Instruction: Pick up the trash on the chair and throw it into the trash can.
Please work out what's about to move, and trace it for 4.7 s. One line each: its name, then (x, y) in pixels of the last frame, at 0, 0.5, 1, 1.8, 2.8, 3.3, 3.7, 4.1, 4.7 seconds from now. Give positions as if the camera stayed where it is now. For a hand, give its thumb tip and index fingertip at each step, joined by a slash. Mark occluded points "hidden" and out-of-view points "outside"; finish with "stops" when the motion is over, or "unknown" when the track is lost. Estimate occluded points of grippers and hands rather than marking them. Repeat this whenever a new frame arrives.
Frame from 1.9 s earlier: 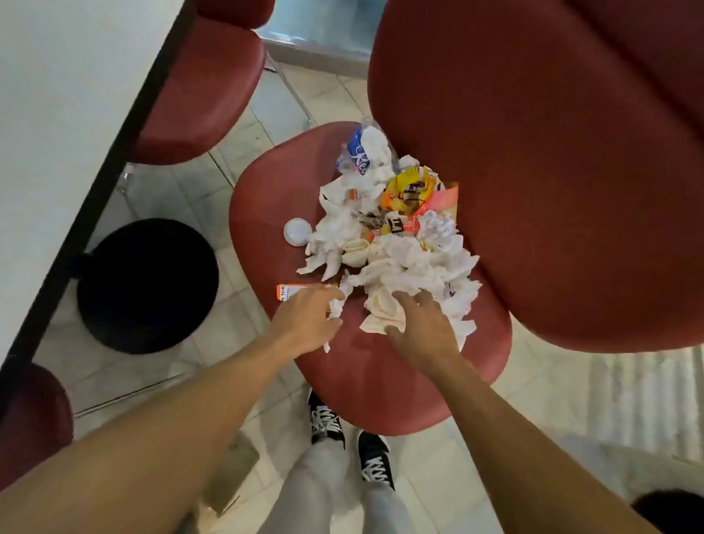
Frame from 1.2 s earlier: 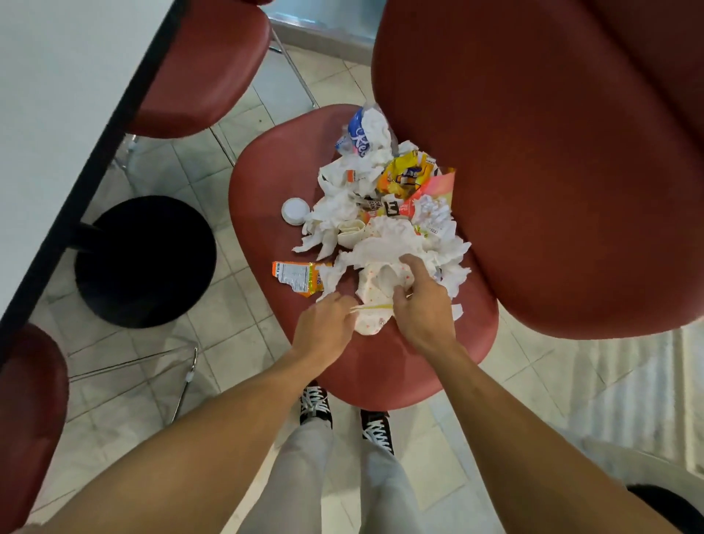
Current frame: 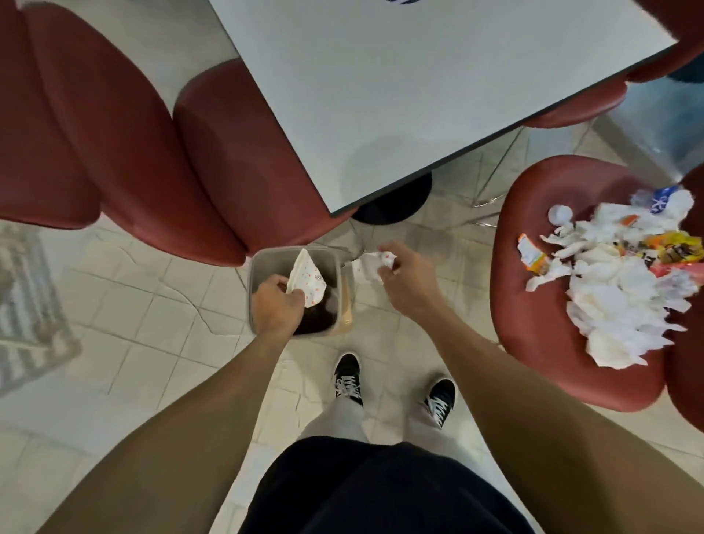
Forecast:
small white paper scrap: (374, 265) (307, 294) hidden hidden hidden hidden hidden hidden hidden
dotted paper cup piece with round end: hidden hidden hidden (613, 303) (589, 297) (548, 274) (439, 263) (304, 273) hidden
dotted paper cup piece: (608, 351) (608, 351) (608, 351) (617, 352) (603, 343) (590, 317) (490, 285) (358, 276) hidden
left hand: (296, 291)/(294, 287) (285, 277)/(278, 271) (426, 268)/(429, 264) (605, 313)/(602, 315) (590, 309)/(572, 308) (542, 281)/(534, 280) (431, 269)/(427, 268) (305, 276)/(302, 282) (334, 271)/(328, 275)
right hand: (386, 264)/(379, 245) (326, 267)/(329, 238) (487, 280)/(498, 260) (622, 356)/(636, 370) (619, 351)/(613, 353) (604, 326)/(618, 335) (507, 292)/(510, 301) (370, 279)/(368, 282) (401, 282)/(403, 282)

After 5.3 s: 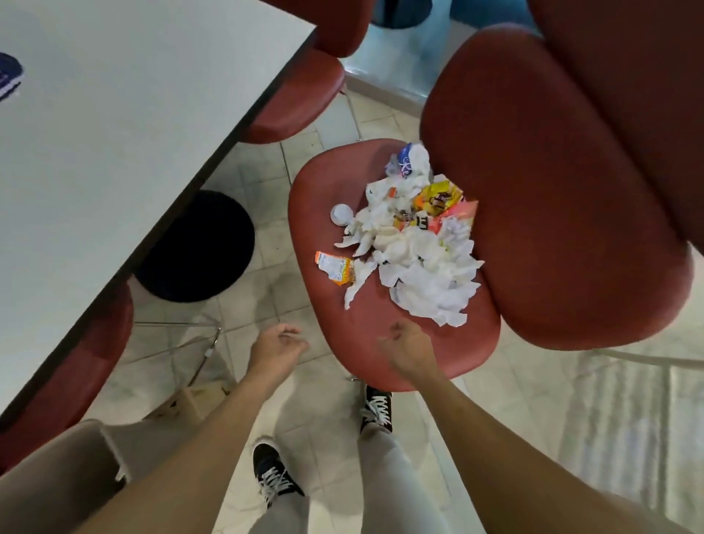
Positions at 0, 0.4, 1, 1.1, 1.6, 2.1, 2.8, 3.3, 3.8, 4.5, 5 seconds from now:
narrow white tissue strip: (359, 280) (359, 280) (367, 278) (367, 276) (305, 298) (130, 437) outside stops
crumpled white tissue: (405, 280) (405, 280) (398, 278) (397, 268) (343, 275) (157, 396) (19, 518) (71, 487) hidden hidden hidden
orange and white wrapper: (334, 268) (334, 268) (334, 268) (334, 268) (334, 268) (334, 268) (334, 268) (334, 268) (334, 268) (347, 273) (348, 275)
large torn white tissue: (432, 303) (432, 303) (432, 303) (432, 303) (432, 303) (432, 303) (432, 303) (432, 303) (432, 303) (424, 302) (389, 287)
left hand: (314, 344)/(306, 334) (361, 288)/(366, 273) (362, 288)/(366, 279) (362, 286)/(364, 277) (305, 298)/(306, 292) (107, 457)/(108, 447) outside/(9, 532) (157, 416)/(164, 403) (333, 298)/(333, 288) (353, 284)/(352, 270) (338, 286)/(346, 280)
right hand: (382, 340)/(388, 333) (407, 279)/(401, 260) (413, 279)/(401, 275) (415, 274)/(400, 266) (365, 280)/(351, 273) (178, 389)/(168, 381) (57, 499)/(55, 476) (229, 384)/(233, 357) (394, 303)/(393, 286) (410, 290)/(400, 279) (404, 271)/(390, 260)

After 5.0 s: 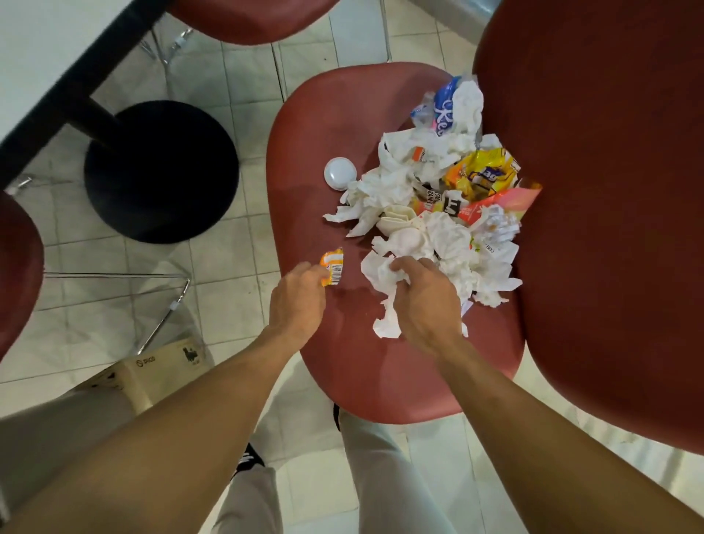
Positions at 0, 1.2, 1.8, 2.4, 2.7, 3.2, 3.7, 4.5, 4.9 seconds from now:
orange and white wrapper: (331, 266) outside hidden hidden hidden hidden hidden hidden hidden
large torn white tissue: (385, 288) outside stops
folded cream paper piece: (396, 219) (396, 219) (396, 219) (396, 219) (396, 219) (396, 219) (393, 227) (147, 361) outside
small white tissue piece: hidden hidden hidden hidden hidden (455, 233) (440, 230) (199, 361) outside
left hand: (315, 282)/(327, 273) outside outside (63, 424)/(70, 402) (249, 318)/(252, 296) (399, 230)/(399, 202) (385, 220)/(388, 216) (114, 371)/(117, 351) outside
right hand: (409, 283)/(393, 262) outside outside (172, 379)/(185, 345) (337, 307)/(345, 278) (456, 242)/(466, 210) (456, 244)/(446, 237) (234, 368)/(208, 357) outside

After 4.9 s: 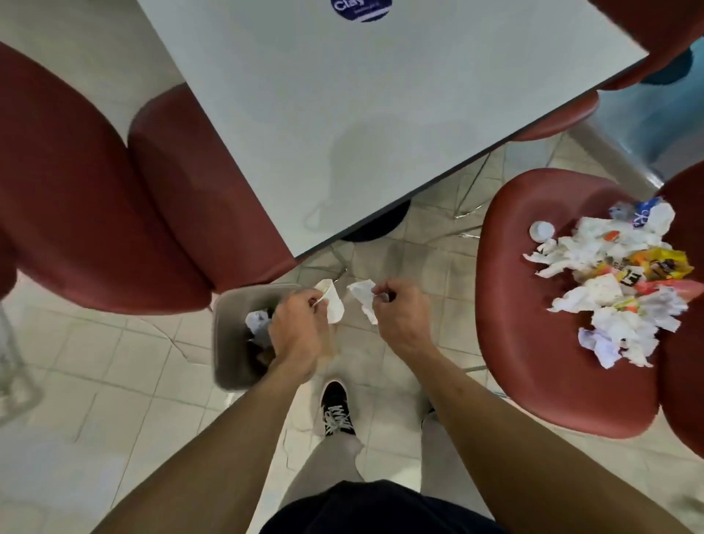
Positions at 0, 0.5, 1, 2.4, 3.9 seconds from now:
folded cream paper piece: (330, 301) (238, 336) hidden hidden hidden
small white tissue piece: (364, 297) (263, 329) hidden hidden hidden
white tissue wad: (583, 295) (583, 295) (583, 295) (586, 297) (304, 299)
small white tissue scrap: hidden hidden hidden (604, 321) (359, 298)
left hand: (324, 297)/(321, 292) (243, 335)/(240, 331) (340, 310)/(349, 307) (566, 295)/(578, 295) (303, 315)/(302, 302)
right hand: (384, 296)/(372, 292) (284, 328)/(282, 318) (391, 308)/(389, 297) (613, 333)/(604, 319) (379, 301)/(364, 292)

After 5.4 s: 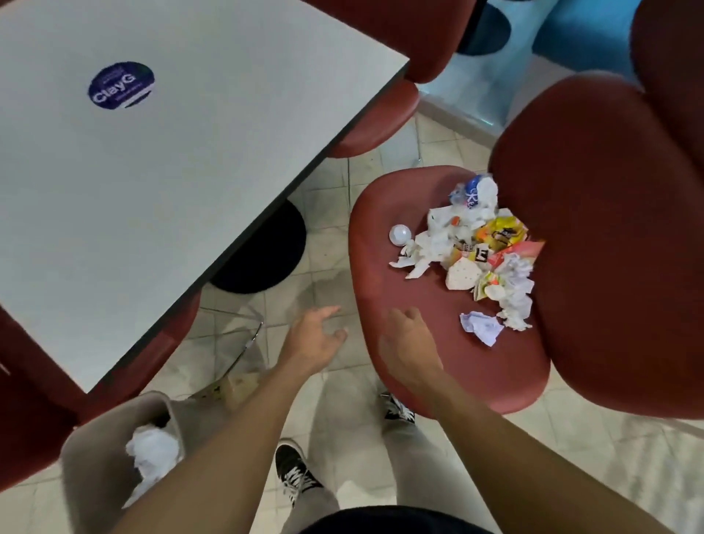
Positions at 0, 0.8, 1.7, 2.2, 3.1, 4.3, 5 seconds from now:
dotted paper cup wedge: (463, 274) (463, 274) (437, 288) (316, 332) (71, 482) hidden hidden
crumpled lavender paper: (481, 327) (481, 327) (463, 306) (356, 330) (84, 465) hidden hidden
left hand: (346, 328)/(340, 304) (459, 273)/(463, 255) (429, 284)/(432, 281) (298, 336)/(303, 329) (37, 514)/(36, 507) (351, 290)/(351, 281) (405, 235)/(412, 225)
right hand: (387, 338)/(383, 323) (475, 323)/(483, 296) (464, 307)/(468, 306) (350, 320)/(363, 334) (93, 463)/(102, 447) (415, 279)/(416, 271) (438, 251)/(431, 225)

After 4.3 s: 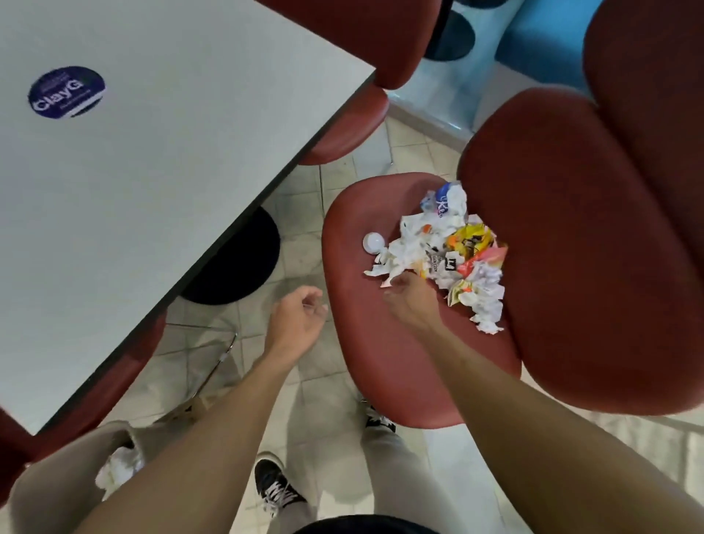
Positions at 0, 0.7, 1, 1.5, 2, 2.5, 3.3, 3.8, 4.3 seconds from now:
white bottle cap: (374, 242) (378, 239) (380, 247) (365, 251) (316, 271) (140, 405) outside (48, 517) (104, 471)
ragged white tissue: (398, 255) (398, 255) (398, 255) (404, 246) (363, 263) (222, 366) (93, 497) hidden hidden
left hand: (324, 306)/(324, 296) (378, 244)/(385, 234) (371, 249)/(388, 227) (364, 253)/(367, 238) (327, 275)/(319, 255) (160, 405)/(144, 384) outside/(15, 514) (128, 467)/(131, 441) (299, 332)/(298, 311)
right hand: (388, 293)/(390, 283) (412, 260)/(404, 233) (411, 261)/(402, 248) (416, 242)/(410, 234) (362, 269)/(359, 257) (209, 389)/(210, 383) (72, 519)/(72, 488) (181, 429)/(185, 403) (355, 318)/(357, 297)

